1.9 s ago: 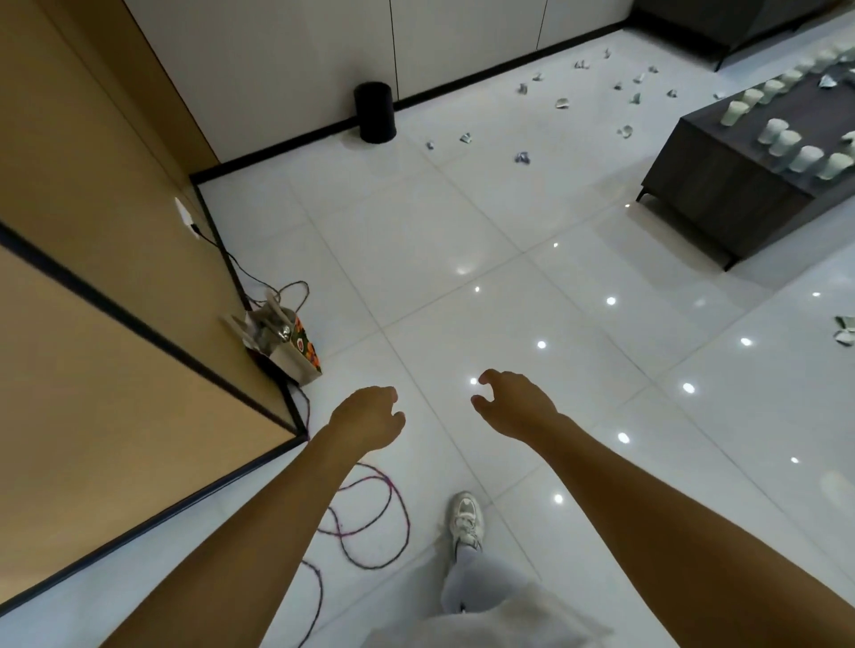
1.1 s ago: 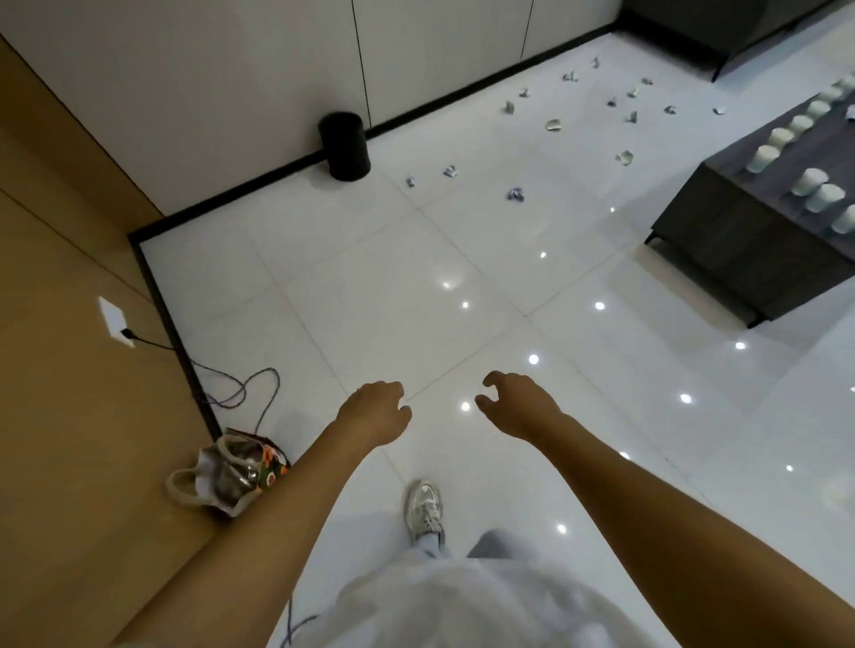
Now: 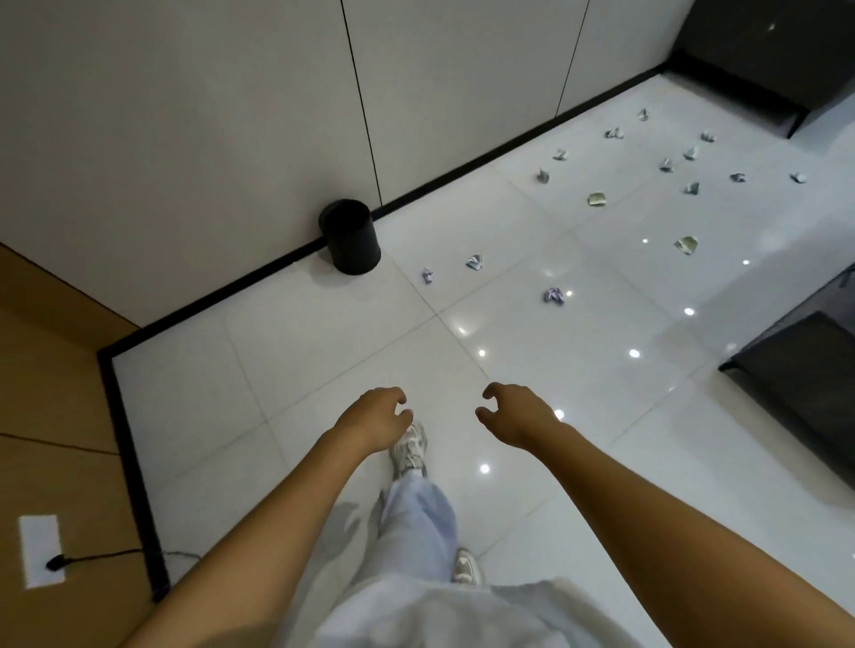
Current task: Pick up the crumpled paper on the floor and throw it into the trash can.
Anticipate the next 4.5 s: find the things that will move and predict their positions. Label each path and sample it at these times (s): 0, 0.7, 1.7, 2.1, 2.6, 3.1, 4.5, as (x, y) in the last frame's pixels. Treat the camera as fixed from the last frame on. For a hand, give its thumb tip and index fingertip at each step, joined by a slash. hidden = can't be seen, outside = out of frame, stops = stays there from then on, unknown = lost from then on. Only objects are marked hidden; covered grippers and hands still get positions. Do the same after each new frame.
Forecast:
small crumpled purple-white paper: (427, 277) (427, 277) (427, 277) (427, 277) (427, 277) (428, 273) (427, 252)
left hand: (410, 407)/(404, 396) (385, 210)/(382, 214) (377, 147)/(377, 155) (375, 186)/(375, 194) (400, 246)/(400, 249) (408, 265)/(408, 266) (428, 253)/(431, 248)
right hand: (477, 405)/(486, 388) (440, 216)/(450, 216) (420, 148)/(429, 153) (414, 190)/(423, 195) (425, 252)/(433, 253) (424, 274)/(429, 262) (465, 264)/(474, 251)

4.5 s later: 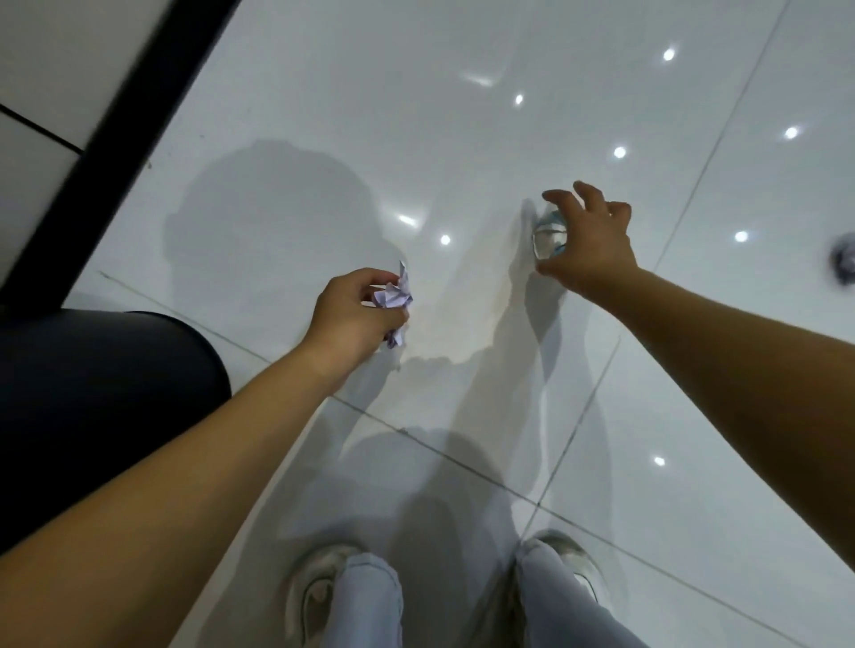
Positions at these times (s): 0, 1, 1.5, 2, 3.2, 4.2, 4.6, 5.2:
small crumpled purple-white paper: (393, 302) outside hidden hidden hidden hidden hidden hidden
crushed blue-white paper cup: (550, 235) (134, 439) hidden hidden hidden hidden hidden hidden
left hand: (405, 309)/(406, 285) outside unknown
right hand: (540, 264)/(550, 195) (88, 539)/(67, 345) unknown

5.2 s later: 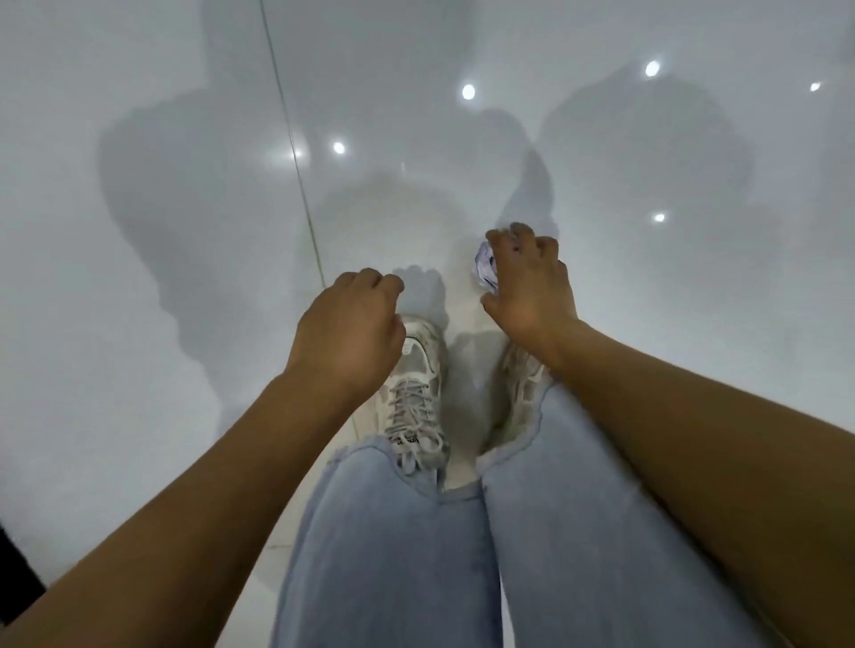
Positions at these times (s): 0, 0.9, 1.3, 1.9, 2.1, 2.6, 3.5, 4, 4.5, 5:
larger crumpled purple-white paper: (489, 265) (497, 231) hidden hidden hidden hidden outside outside hidden hidden

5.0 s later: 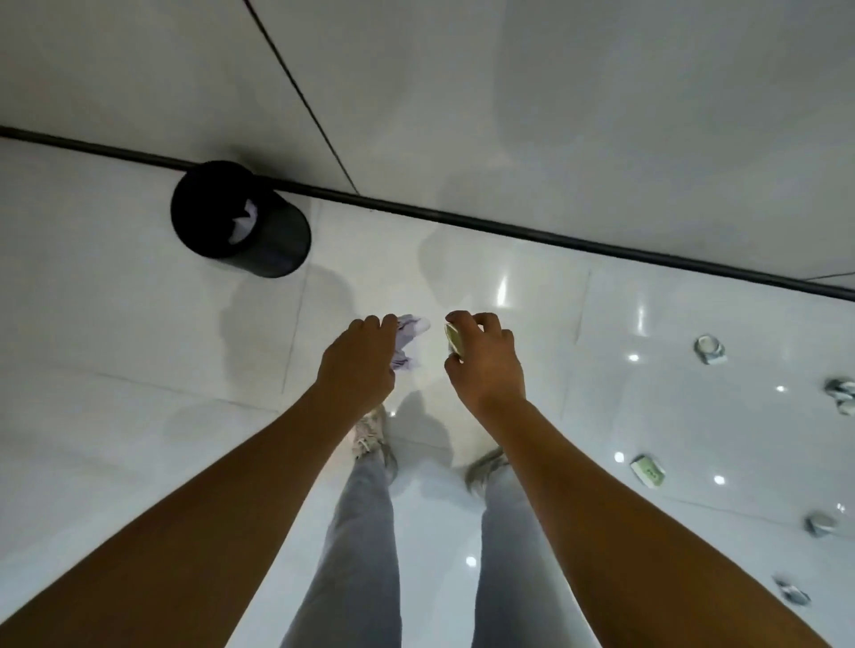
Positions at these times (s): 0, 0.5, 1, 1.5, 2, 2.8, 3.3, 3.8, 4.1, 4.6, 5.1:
larger crumpled purple-white paper: (406, 341) (166, 317) (81, 230) (90, 209) (147, 155) hidden hidden hidden hidden hidden hidden
flattened blue-white paper cup: (456, 338) (227, 290) (143, 187) hidden hidden hidden hidden hidden hidden hidden hidden
left hand: (396, 357)/(394, 322) (154, 337)/(149, 309) (77, 246)/(65, 225) (84, 227)/(74, 200) (139, 191)/(141, 150) (195, 234)/(214, 222) (398, 389)/(413, 378) (589, 484)/(600, 469) (712, 484)/(721, 471) (836, 483)/(834, 472) (795, 475)/(795, 467)
right hand: (460, 353)/(451, 314) (234, 305)/(220, 270) (149, 199)/(140, 175) (151, 197)/(159, 164) (162, 183)/(181, 149) (243, 277)/(283, 257) (426, 466)/(463, 455) (597, 579)/(630, 581) (698, 577)/(723, 585) (806, 560)/(819, 571) (753, 531)/(768, 537)

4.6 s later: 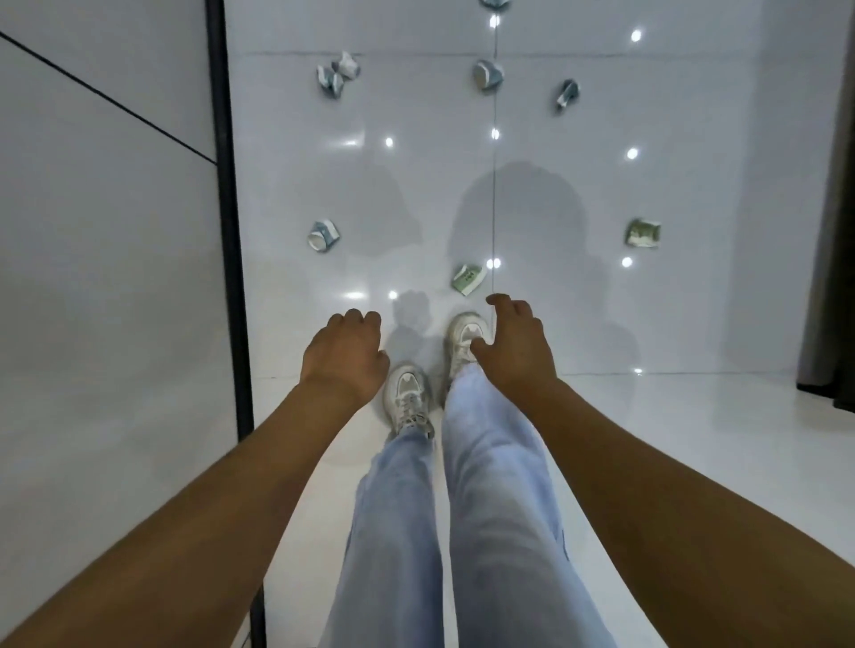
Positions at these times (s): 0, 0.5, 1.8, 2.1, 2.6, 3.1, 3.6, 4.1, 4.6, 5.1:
crushed green paper cup: (468, 278) (468, 278) (416, 246) (389, 227) (284, 234) (296, 267) (295, 268) (280, 260) (300, 439) outside
dented blue-white paper cup: (323, 235) (323, 235) (323, 235) (323, 235) (323, 235) (315, 240) (326, 233) (291, 230) (323, 382) outside
left hand: (377, 342)/(371, 319) (403, 279)/(397, 265) (414, 238)/(414, 209) (386, 216)/(390, 202) (262, 233)/(269, 223) (285, 267)/(285, 258) (284, 269)/(283, 260) (250, 274)/(248, 247) (276, 498)/(268, 462) outside
right hand: (478, 335)/(492, 295) (482, 283)/(488, 252) (408, 253)/(417, 219) (380, 240)/(384, 194) (326, 220)/(317, 177) (322, 243)/(299, 222) (333, 241)/(309, 223) (293, 237)/(254, 208) (334, 406)/(281, 387) outside

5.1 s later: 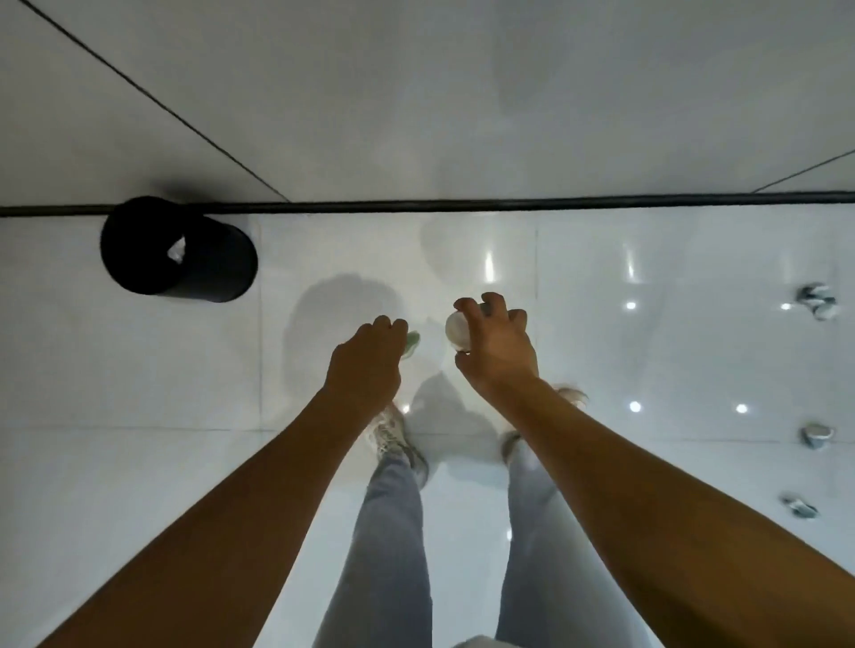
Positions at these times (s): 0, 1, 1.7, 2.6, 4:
crushed green paper cup: (410, 343) (19, 306) outside hidden hidden
dented blue-white paper cup: (462, 327) (104, 270) hidden hidden hidden
left hand: (391, 343)/(399, 328) (7, 319)/(4, 299) outside (13, 239)/(30, 223) (507, 518)/(509, 496)
right hand: (469, 352)/(460, 304) (99, 287)/(82, 250) (47, 240)/(59, 203) (58, 258)/(85, 221) (505, 571)/(542, 559)

